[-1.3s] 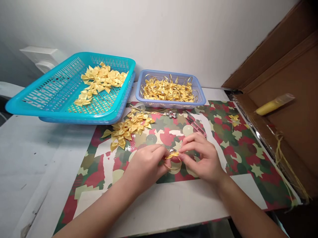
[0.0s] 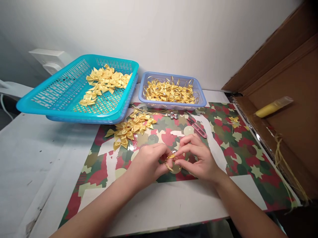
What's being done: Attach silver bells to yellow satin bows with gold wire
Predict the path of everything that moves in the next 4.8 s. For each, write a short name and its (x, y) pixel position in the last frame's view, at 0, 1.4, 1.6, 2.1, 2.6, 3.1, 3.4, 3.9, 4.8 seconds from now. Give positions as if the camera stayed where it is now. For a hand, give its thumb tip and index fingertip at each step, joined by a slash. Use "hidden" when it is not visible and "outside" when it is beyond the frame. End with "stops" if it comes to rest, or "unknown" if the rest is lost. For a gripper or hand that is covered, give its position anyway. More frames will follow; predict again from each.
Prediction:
yellow satin bow with silver bell and gold wire: (171, 157) (177, 162) (178, 163) (176, 163) (174, 164) (175, 158) (169, 152) (172, 157) (173, 154)
left hand: (171, 160)/(168, 163) (172, 169)/(170, 168) (175, 170)/(170, 170) (170, 170)/(168, 170) (167, 169)/(166, 171) (171, 157)/(166, 164) (153, 148)/(161, 146) (176, 149)/(172, 166) (180, 153)/(181, 160)
right hand: (176, 158)/(176, 159) (203, 131)/(203, 136) (207, 130)/(206, 134) (204, 130)/(204, 134) (198, 135)/(199, 137) (190, 141)/(190, 146) (193, 143)/(192, 148) (187, 153)/(187, 156) (178, 149)/(174, 150)

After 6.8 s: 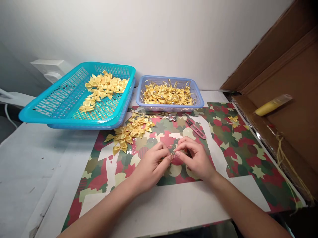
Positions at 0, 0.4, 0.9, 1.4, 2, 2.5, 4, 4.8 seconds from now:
left hand: (170, 155)/(165, 168) (173, 155)/(168, 169) (174, 157)/(172, 167) (167, 149)/(164, 158) (165, 150)/(161, 157) (162, 146)/(165, 148) (170, 147)/(173, 147) (170, 146)/(168, 153)
right hand: (176, 153)/(175, 155) (173, 153)/(174, 157) (172, 154)/(174, 158) (174, 153)/(176, 157) (180, 149)/(182, 154) (184, 145)/(182, 149) (186, 135)/(185, 138) (189, 131)/(188, 134)

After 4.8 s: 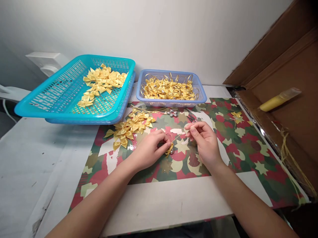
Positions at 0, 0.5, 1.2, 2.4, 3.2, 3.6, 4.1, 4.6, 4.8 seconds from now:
yellow satin bow with silver bell and gold wire: (169, 149) (170, 150) (171, 150) (174, 151) (175, 149) (175, 149) (180, 151) (175, 143) (175, 144)
left hand: (171, 142)/(169, 149) (171, 142)/(168, 150) (172, 141)/(170, 150) (172, 147)/(171, 152) (170, 147)/(171, 152) (171, 148)/(171, 151) (170, 151)/(172, 154) (163, 144)/(167, 146) (166, 145)/(170, 148)
right hand: (191, 126)/(190, 130) (193, 125)/(193, 127) (194, 123)/(195, 127) (194, 123)/(194, 126) (202, 121)/(203, 125) (204, 123)/(204, 127) (207, 170)/(208, 171) (181, 149)/(186, 148) (183, 150)/(187, 154)

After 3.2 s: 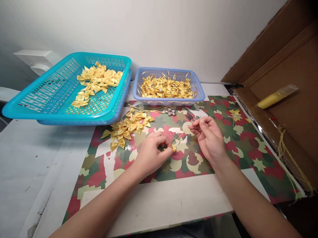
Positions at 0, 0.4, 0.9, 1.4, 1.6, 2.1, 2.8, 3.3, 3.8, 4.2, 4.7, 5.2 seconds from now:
left hand: (169, 147)/(170, 152) (170, 148)/(170, 151) (169, 151)/(171, 153) (161, 144)/(166, 146) (164, 145)/(168, 147) (167, 147)/(170, 150) (165, 147)/(170, 147) (171, 149)/(170, 150) (172, 152)/(173, 151) (172, 152)/(175, 153) (170, 149)/(169, 154) (170, 148)/(168, 151)
right hand: (201, 120)/(201, 123) (202, 121)/(203, 125) (206, 169)/(207, 171) (180, 149)/(185, 147) (182, 149)/(186, 154) (178, 148)/(179, 154) (180, 148)/(179, 156) (179, 148)/(179, 156) (178, 152)/(177, 159) (180, 151)/(182, 160) (179, 149)/(180, 158) (177, 150)/(179, 160)

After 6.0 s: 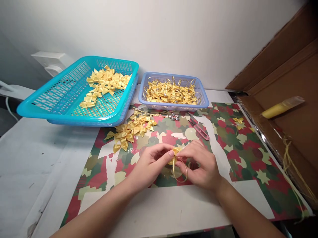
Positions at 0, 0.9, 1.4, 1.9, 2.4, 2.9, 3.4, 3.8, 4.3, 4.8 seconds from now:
yellow satin bow with silver bell and gold wire: (176, 154) (177, 154) (176, 157) (178, 159) (176, 159) (175, 162) (177, 157) (178, 158) (174, 155) (176, 153)
left hand: (176, 151)/(179, 156) (172, 155)/(169, 164) (171, 156)/(167, 168) (172, 157)/(165, 169) (172, 157)/(166, 170) (175, 165)/(171, 170) (174, 158)/(170, 168) (174, 161)/(171, 172) (174, 158)/(169, 166) (176, 155)/(171, 159)
right hand: (180, 159)/(179, 160) (182, 154)/(182, 160) (181, 157)/(183, 166) (182, 159)/(188, 168) (182, 162)/(183, 165) (182, 161)/(187, 172) (181, 157)/(183, 169) (180, 157)/(188, 168) (198, 133)/(204, 129) (202, 137)/(195, 138)

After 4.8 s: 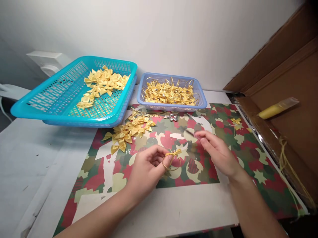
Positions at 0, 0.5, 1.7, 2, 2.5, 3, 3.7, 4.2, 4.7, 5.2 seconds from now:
pink thread snips: (195, 135) (191, 155) (189, 155) (191, 151) (189, 156) (189, 157) (189, 156) (197, 148) (189, 157) (189, 156)
left hand: (174, 156)/(170, 159) (174, 156)/(168, 163) (176, 157)/(169, 163) (176, 160)/(169, 164) (175, 158)/(168, 163) (175, 159)/(169, 165) (175, 160)/(169, 166) (176, 159)/(168, 163) (175, 158)/(169, 164) (178, 161)/(172, 165)
right hand: (200, 138)/(193, 139) (190, 154)/(195, 161) (188, 152)/(198, 162) (191, 148)/(197, 160) (190, 152)/(195, 163) (189, 152)/(196, 163) (187, 152)/(196, 164) (197, 150)/(199, 158) (188, 153)/(196, 163) (186, 151)/(198, 165)

